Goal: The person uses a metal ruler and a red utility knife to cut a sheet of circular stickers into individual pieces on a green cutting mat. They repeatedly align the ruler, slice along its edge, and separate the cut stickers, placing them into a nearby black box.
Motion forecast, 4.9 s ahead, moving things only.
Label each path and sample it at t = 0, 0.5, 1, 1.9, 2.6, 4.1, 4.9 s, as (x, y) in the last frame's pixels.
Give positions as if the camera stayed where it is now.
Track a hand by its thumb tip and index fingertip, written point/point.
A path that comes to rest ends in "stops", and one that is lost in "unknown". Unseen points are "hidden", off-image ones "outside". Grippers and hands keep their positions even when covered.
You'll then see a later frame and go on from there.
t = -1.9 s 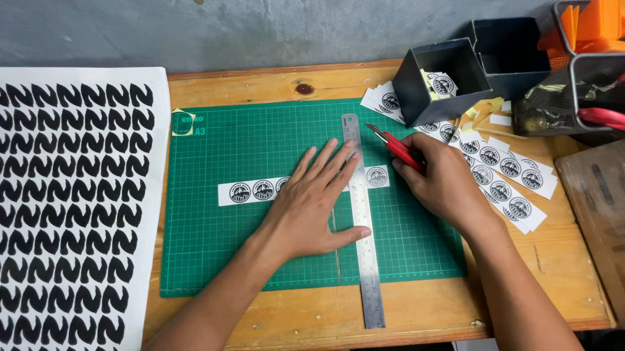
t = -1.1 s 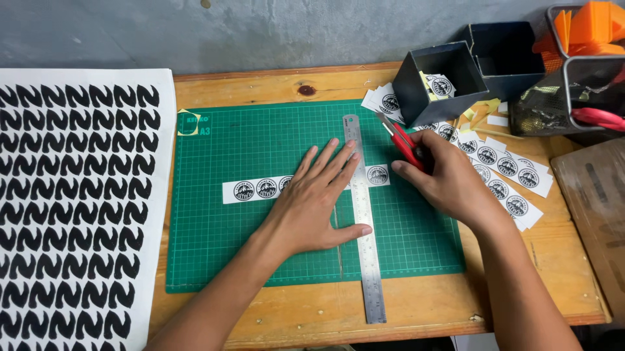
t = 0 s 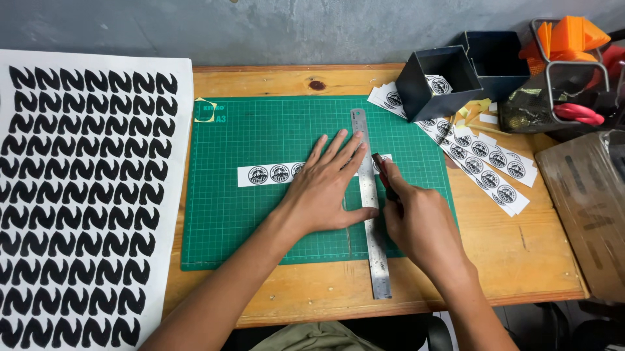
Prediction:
red utility knife: (389, 186) (400, 217) (431, 170) (436, 173) (436, 173) (409, 146) (409, 147)
white strip of round stickers: (302, 172) (302, 172) (302, 172) (302, 172) (302, 172) (325, 174) (327, 175)
square-cut round logo sticker: (384, 163) (402, 202) (402, 205) (404, 207) (472, 56) hidden hidden
left hand: (380, 217)/(365, 147) (375, 216)/(366, 146) (372, 217)/(364, 148) (375, 216)/(366, 148) (378, 215)/(366, 147) (383, 199)/(369, 146) (384, 194)/(372, 149)
right hand: (393, 205)/(386, 164) (399, 239)/(399, 194) (430, 186)/(439, 154) (397, 219)/(401, 191) (470, 59)/(484, 42) (390, 164)/(404, 143) (391, 166)/(404, 143)

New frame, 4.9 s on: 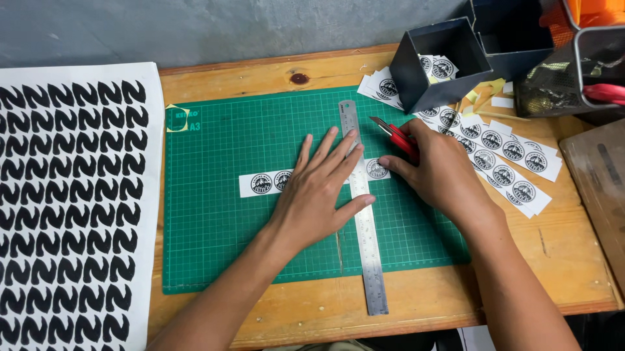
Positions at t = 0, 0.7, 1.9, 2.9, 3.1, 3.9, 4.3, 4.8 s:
red utility knife: (404, 143) (405, 144) (408, 141) (377, 194) (371, 194) (416, 162) (426, 177) (426, 177)
white strip of round stickers: (314, 178) (314, 178) (315, 177) (300, 180) stops
left hand: (376, 199)/(361, 147) (375, 215)/(361, 150) (371, 216)/(361, 149) (373, 216)/(351, 176) (366, 214)/(351, 178) (364, 218)/(351, 175) stops
right hand: (385, 164)/(401, 137) (387, 163)/(399, 137) (396, 153)/(404, 133) (381, 213)/(378, 164) (372, 213)/(376, 165) (419, 175)/(424, 149) (382, 179)/(379, 135) (383, 161)/(375, 124)

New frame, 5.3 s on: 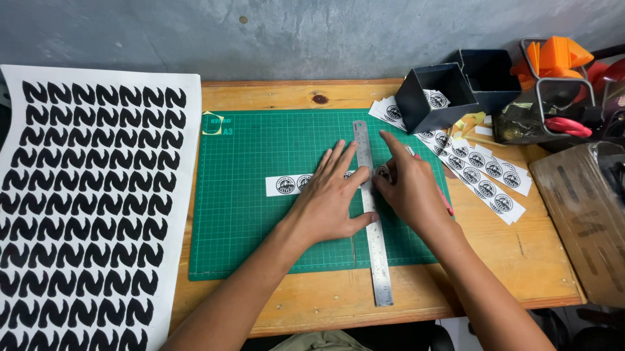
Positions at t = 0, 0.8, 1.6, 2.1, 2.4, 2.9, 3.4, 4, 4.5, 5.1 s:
red utility knife: (431, 181) (431, 181) (418, 150) (407, 154) (404, 155) (401, 156) (403, 156) (411, 148) (410, 149) (404, 192)
white strip of round stickers: (319, 182) (320, 184) (341, 186) (337, 187) (336, 187) stops
left hand: (377, 220)/(364, 182) (364, 180)/(366, 155) (365, 180)/(364, 142) (382, 218)/(371, 159) (380, 218)/(371, 161) (376, 217)/(369, 159) (377, 215)/(369, 159) (379, 225)/(373, 162) (379, 230)/(372, 162) (379, 232)/(365, 171)
right hand: (379, 181)/(383, 132) (446, 121)/(445, 121) (409, 162)/(411, 150) (385, 179)/(400, 152) (380, 187)/(398, 152) (377, 189)/(398, 151) (383, 193)/(398, 153) (403, 162)/(407, 143) (403, 162)/(409, 142) (401, 213)/(401, 174)

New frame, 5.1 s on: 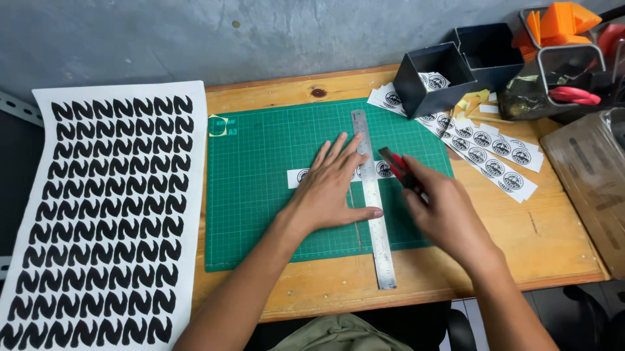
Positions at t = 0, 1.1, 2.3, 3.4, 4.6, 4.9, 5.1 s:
red utility knife: (406, 176) (410, 209) (440, 165) (423, 157) (409, 153) stops
left hand: (384, 218)/(367, 160) (380, 215)/(367, 164) (378, 216)/(370, 163) (375, 206)/(380, 155) (387, 209)/(375, 149) stops
right hand: (405, 198)/(402, 159) (415, 233)/(410, 191) (389, 188)/(393, 152) (416, 172)/(436, 166) (387, 173)/(399, 159) stops

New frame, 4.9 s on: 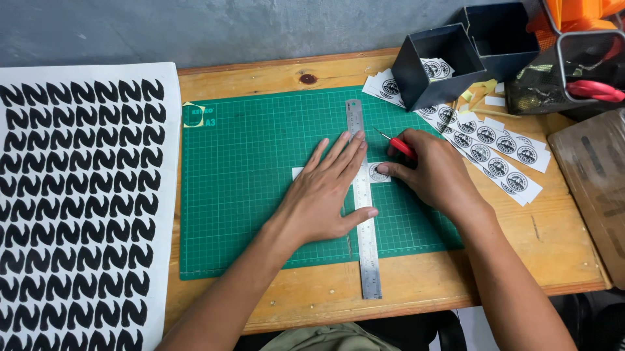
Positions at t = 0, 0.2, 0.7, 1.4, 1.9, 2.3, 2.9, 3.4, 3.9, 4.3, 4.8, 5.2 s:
red utility knife: (403, 148) (404, 149) (402, 149) (415, 140) (414, 140) (417, 138) (392, 190) (376, 194) (387, 226) (430, 149) (441, 156) (441, 156)
left hand: (378, 215)/(365, 147) (377, 216)/(365, 149) (379, 220)/(364, 149) (375, 218)/(364, 150) (375, 217)/(365, 148) (374, 220)/(365, 163) (369, 215)/(357, 180) (370, 216)/(356, 180) (369, 215)/(356, 180) (365, 217)/(360, 151) (358, 222)/(360, 168) (359, 221)/(356, 168)
right hand: (383, 170)/(394, 154) (384, 171)/(395, 156) (382, 171)/(395, 156) (401, 154)/(408, 133) (401, 154)/(407, 132) (404, 154)/(409, 127) (389, 203)/(388, 164) (374, 207)/(377, 168) (383, 240)/(382, 197) (436, 175)/(438, 138) (387, 182)/(380, 138) (383, 182)/(375, 143)

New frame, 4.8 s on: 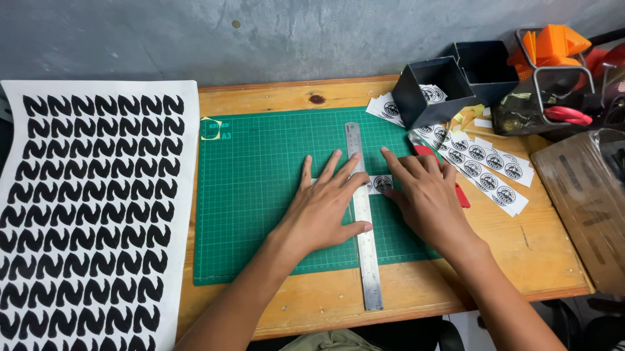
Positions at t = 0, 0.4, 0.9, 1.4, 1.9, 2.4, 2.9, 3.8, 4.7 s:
red utility knife: (439, 170) (439, 170) (439, 170) (439, 170) (439, 170) (403, 156) (399, 160) (394, 168) (396, 168)
white strip of round stickers: (344, 186) (344, 186) (342, 183) (346, 181) (350, 184) (366, 185) (369, 186) (363, 189) (364, 189)
square-cut round logo sticker: (383, 183) (383, 184) (383, 175) (418, 135) (429, 90) stops
left hand: (365, 229)/(367, 180) (366, 229)/(363, 180) (368, 217)/(366, 167) (365, 216)/(369, 176) (336, 178)/(342, 137) (344, 188)/(351, 149) (376, 204)/(368, 160) (377, 215)/(365, 160) (382, 229)/(371, 161)
right hand: (390, 194)/(384, 154) (387, 194)/(379, 157) (381, 180)/(384, 172) (422, 135)/(425, 129) (430, 156)/(440, 150) (399, 170)/(401, 156) (390, 176)/(400, 165) (388, 188)/(396, 172) (384, 184)/(407, 179)

